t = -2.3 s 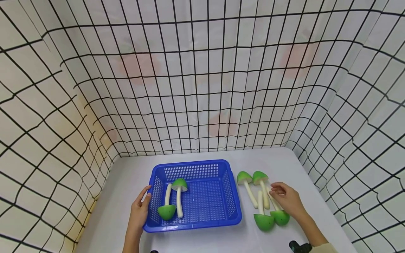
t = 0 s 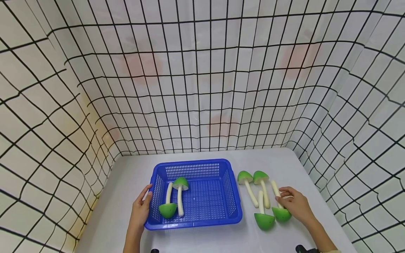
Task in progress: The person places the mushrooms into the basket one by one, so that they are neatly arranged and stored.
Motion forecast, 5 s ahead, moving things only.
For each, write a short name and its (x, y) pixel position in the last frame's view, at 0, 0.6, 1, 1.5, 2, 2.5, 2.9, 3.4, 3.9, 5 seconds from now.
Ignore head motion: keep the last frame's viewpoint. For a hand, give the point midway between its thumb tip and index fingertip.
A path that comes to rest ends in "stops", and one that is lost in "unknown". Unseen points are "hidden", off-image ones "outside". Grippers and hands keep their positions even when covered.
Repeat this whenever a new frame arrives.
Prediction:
green-capped toy mushroom: (280, 204) (271, 195) (266, 191) (257, 187) (246, 186) (231, 184) (226, 184) (218, 185) (212, 187) (201, 193)
right hand: (280, 193) (273, 184) (268, 181) (260, 177) (248, 175) (234, 174) (229, 175) (221, 176) (215, 178) (205, 185)

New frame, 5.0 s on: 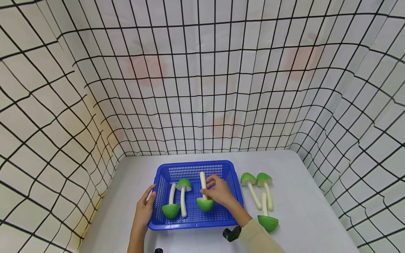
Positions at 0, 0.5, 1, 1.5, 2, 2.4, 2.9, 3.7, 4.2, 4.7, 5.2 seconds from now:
green-capped toy mushroom: (204, 194) (199, 198) (196, 200) (194, 201) stops
right hand: (208, 186) (203, 190) (199, 192) (198, 194) (198, 194) (199, 193) (202, 192) (210, 191) (215, 188) (223, 185) (237, 180)

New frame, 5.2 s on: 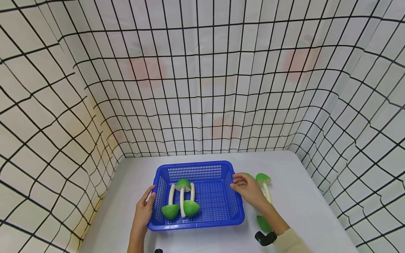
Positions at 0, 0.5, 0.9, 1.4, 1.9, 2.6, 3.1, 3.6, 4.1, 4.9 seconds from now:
green-capped toy mushroom: (266, 188) (266, 188) (266, 188) (266, 188) (266, 188) (266, 188) (265, 186) (267, 183) (266, 180) (255, 174)
right hand: (236, 180) (248, 181) (255, 182) (262, 186) (269, 193) (272, 195) (271, 194) (273, 192) (271, 188) (261, 181)

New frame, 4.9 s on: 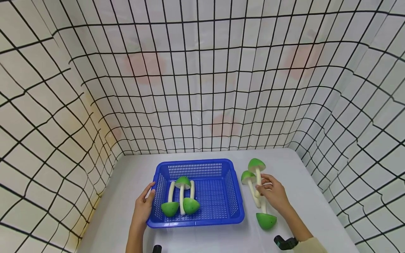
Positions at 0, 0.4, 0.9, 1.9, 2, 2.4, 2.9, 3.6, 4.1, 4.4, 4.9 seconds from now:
green-capped toy mushroom: (258, 174) (249, 172) (242, 171) (227, 175) (225, 175) (219, 176) (213, 177) (207, 182) (203, 184) (202, 186) (200, 188)
right hand: (261, 179) (253, 177) (245, 177) (231, 181) (229, 181) (223, 181) (219, 182) (212, 187) (207, 190) (206, 192) (204, 192)

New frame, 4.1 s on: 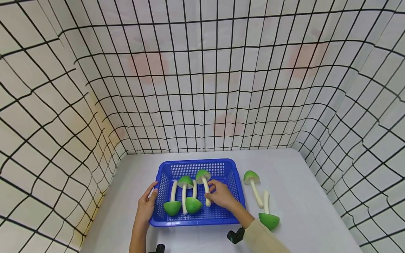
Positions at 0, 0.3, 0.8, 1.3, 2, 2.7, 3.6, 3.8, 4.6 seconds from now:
right hand: (210, 190) (208, 191) (207, 192) (207, 194) (208, 195) (211, 191) (223, 183) (226, 181) (244, 176)

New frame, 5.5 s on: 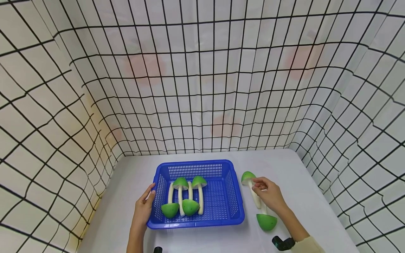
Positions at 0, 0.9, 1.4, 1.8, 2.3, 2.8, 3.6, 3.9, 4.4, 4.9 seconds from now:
green-capped toy mushroom: (265, 214) (265, 214) (265, 213) (265, 213) (267, 211) (268, 207) (262, 199) (258, 196) (251, 194) (244, 190)
right hand: (257, 183) (267, 194) (268, 199) (267, 200) (269, 197) (270, 193) (263, 183) (260, 181) (252, 177) (246, 173)

